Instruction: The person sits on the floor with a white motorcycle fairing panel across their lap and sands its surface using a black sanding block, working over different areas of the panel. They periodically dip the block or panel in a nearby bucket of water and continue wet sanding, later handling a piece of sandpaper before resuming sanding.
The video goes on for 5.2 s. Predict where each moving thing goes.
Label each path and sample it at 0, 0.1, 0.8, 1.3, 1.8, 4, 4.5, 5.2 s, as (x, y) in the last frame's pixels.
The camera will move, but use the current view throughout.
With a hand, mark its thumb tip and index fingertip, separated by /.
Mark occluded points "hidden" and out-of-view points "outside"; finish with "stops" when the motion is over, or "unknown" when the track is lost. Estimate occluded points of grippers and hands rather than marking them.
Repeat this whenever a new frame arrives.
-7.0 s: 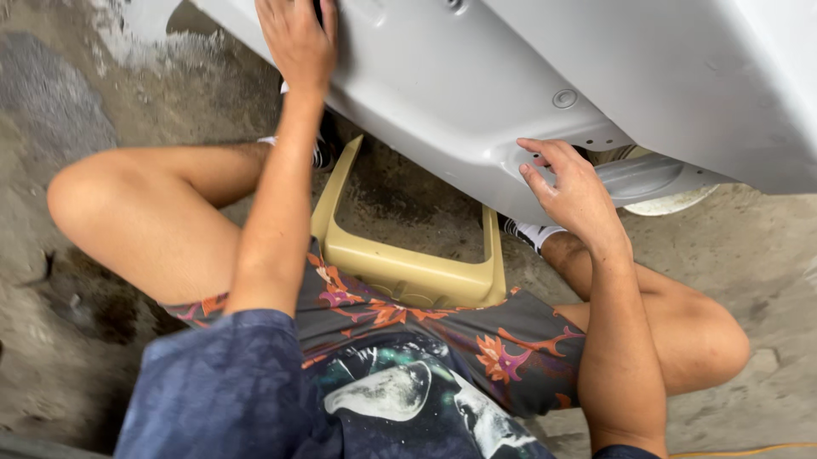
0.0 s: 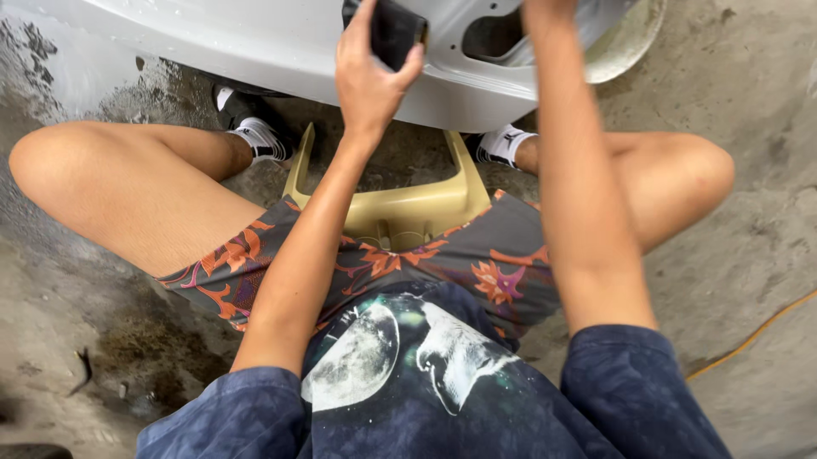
sanding block wrapped in black sandpaper: (389, 32) (400, 40) (414, 70) (406, 86) (396, 111) hidden (378, 92) (352, 89)
left hand: (416, 49)/outside (408, 47)/(373, 4) (417, 94)/(398, 26) (403, 101)/(385, 48) (388, 113)/(371, 65) unknown

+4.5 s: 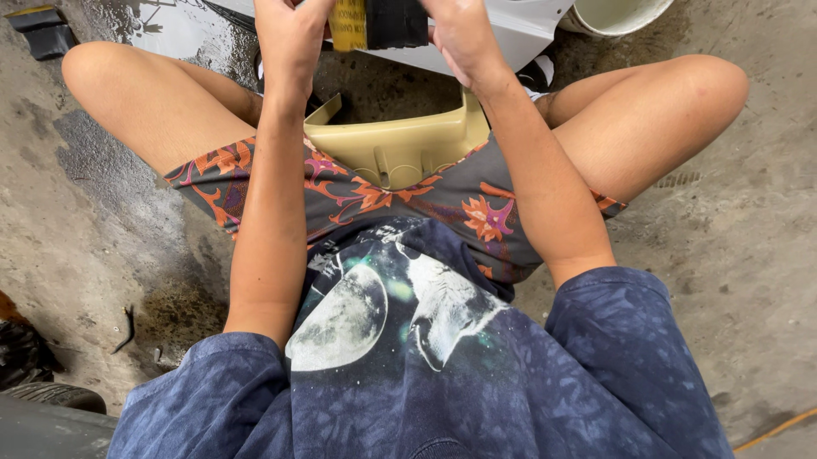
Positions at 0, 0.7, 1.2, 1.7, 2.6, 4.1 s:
sanding block wrapped in black sandpaper: (380, 23) (359, 23) (374, 22) (364, 5) (352, 6) (359, 8)
left hand: outside (305, 6)/(308, 4) (331, 8)/(334, 4) outside (326, 7)/outside outside

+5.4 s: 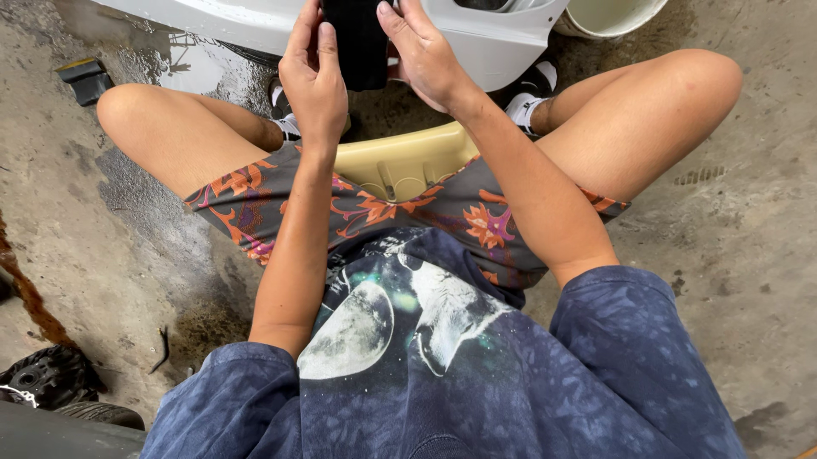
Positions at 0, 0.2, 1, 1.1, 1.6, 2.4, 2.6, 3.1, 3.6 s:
sanding block wrapped in black sandpaper: (357, 41) (351, 43) (375, 24) (377, 25) (374, 33) (381, 57) (379, 70) (376, 21) (355, 17)
left hand: (327, 22)/outside (321, 27)/outside (342, 38)/(339, 35) (342, 38)/(338, 37) (320, 33)/(309, 25) (330, 50)/(333, 29) (342, 36)/(346, 21) (368, 13)/outside (344, 6)/outside
right hand: (387, 9)/outside (386, 12)/outside (407, 12)/outside (423, 3)/outside outside/(363, 22) (447, 1)/(381, 25) (384, 58)/(358, 11) (384, 17)/outside (356, 5)/outside

